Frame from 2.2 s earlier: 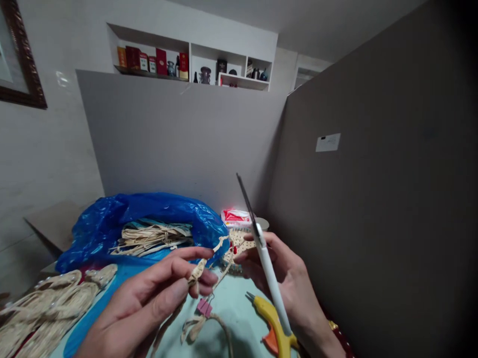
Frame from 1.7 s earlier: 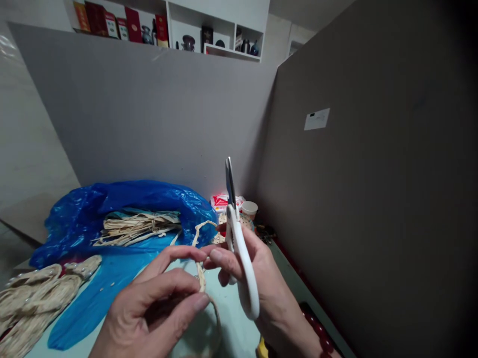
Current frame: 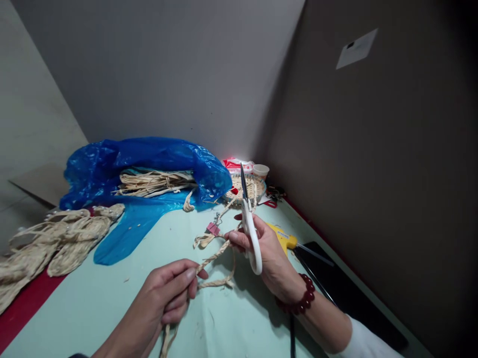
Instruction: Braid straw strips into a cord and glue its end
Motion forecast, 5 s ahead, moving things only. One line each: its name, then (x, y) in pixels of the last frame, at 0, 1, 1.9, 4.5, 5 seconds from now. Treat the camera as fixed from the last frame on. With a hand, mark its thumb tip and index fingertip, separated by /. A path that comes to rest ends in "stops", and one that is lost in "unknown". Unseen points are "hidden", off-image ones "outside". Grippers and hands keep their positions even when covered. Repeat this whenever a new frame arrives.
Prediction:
white-handled scissors: (248, 215) (247, 214) (245, 218) (220, 247) (237, 228)
left hand: (202, 267)/(205, 281) (196, 274)/(195, 286) (204, 274)/(199, 286) unknown
right hand: (228, 231)/(239, 221) (223, 236)/(233, 225) (220, 244)/(230, 226) (244, 252)/(228, 227) (246, 244)/(235, 228)

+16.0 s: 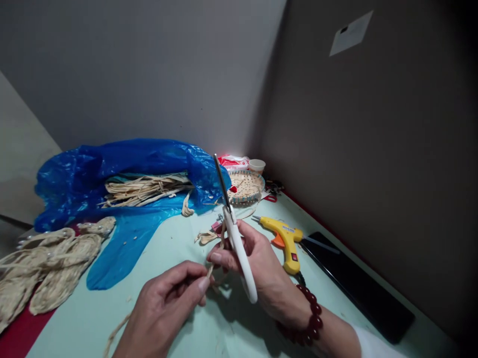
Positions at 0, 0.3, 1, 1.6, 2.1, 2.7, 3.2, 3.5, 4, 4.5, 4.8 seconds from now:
white-handled scissors: (231, 221) (228, 222) (241, 212) (260, 199) (249, 205) (225, 227) (236, 216) (236, 219) (216, 239) (217, 240) (221, 241)
braided straw cord: (211, 271) (209, 273) (212, 268) (216, 260) (212, 268) (207, 275) (208, 266) (205, 267) (169, 247) (159, 238) (156, 239)
left hand: (213, 273)/(208, 284) (209, 274)/(206, 291) (210, 274)/(211, 280) (204, 274)/(205, 275) (204, 278)/(207, 287) (202, 278)/(205, 288) (202, 275)/(207, 285) (198, 274)/(204, 287) (168, 251)/(174, 254) (151, 244)/(164, 240) (153, 250)/(162, 251)
right hand: (209, 261)/(222, 240) (208, 264)/(219, 241) (221, 237)/(230, 229) (237, 217)/(244, 213) (227, 226)/(235, 221) (204, 279)/(216, 242) (214, 253)/(224, 234) (210, 255)/(226, 231) (234, 264)/(223, 238) (246, 256)/(222, 228) (254, 253)/(223, 227)

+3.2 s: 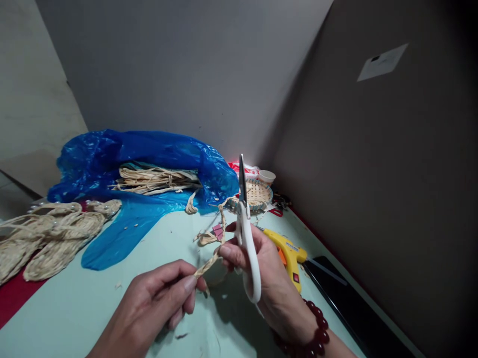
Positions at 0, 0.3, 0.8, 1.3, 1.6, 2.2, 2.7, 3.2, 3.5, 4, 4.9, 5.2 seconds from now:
white-handled scissors: (244, 219) (243, 222) (220, 239) (220, 241) (223, 243) (226, 238) (237, 230) (263, 211) (261, 215) (256, 218) (241, 224) (234, 233)
braided straw cord: (208, 265) (205, 266) (173, 236) (165, 224) (163, 224) (162, 228) (204, 269) (212, 259) (213, 260) (209, 269) (199, 258) (202, 265)
left hand: (200, 273)/(202, 285) (197, 270)/(199, 287) (173, 239)/(176, 245) (159, 228)/(169, 228) (159, 233)/(166, 238) (167, 239)/(170, 232) (207, 276)/(206, 295) (199, 266)/(197, 296) (200, 269)/(207, 268) (208, 279)/(207, 274) (203, 270)/(194, 267) (205, 274)/(198, 276)
right hand: (217, 251)/(229, 235) (213, 253)/(230, 232) (234, 269)/(227, 240) (247, 263)/(227, 229) (256, 262)/(228, 228) (253, 254)/(231, 232) (204, 273)/(220, 240) (232, 236)/(243, 231) (229, 244)/(241, 230) (221, 258)/(233, 237) (211, 264)/(225, 233) (201, 275)/(221, 239)

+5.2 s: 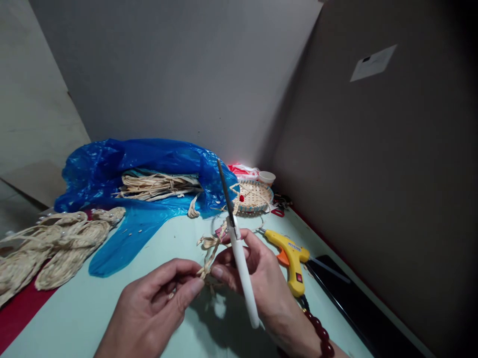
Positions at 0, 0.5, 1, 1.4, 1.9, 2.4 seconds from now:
white-handled scissors: (235, 237) (240, 231) (230, 235) (225, 245) (222, 248) (221, 246)
braided straw cord: (205, 268) (183, 233) (159, 220) (174, 228) (172, 229) (174, 236)
left hand: (209, 277)/(202, 280) (182, 243)/(181, 242) (159, 224)/(165, 231) (170, 241)/(174, 247) (165, 241)/(171, 254) (169, 246)/(178, 245)
right hand: (205, 278)/(223, 243) (228, 257)/(234, 237) (252, 257)/(234, 228) (244, 265)/(223, 235) (247, 268)/(222, 238) (228, 265)/(219, 251)

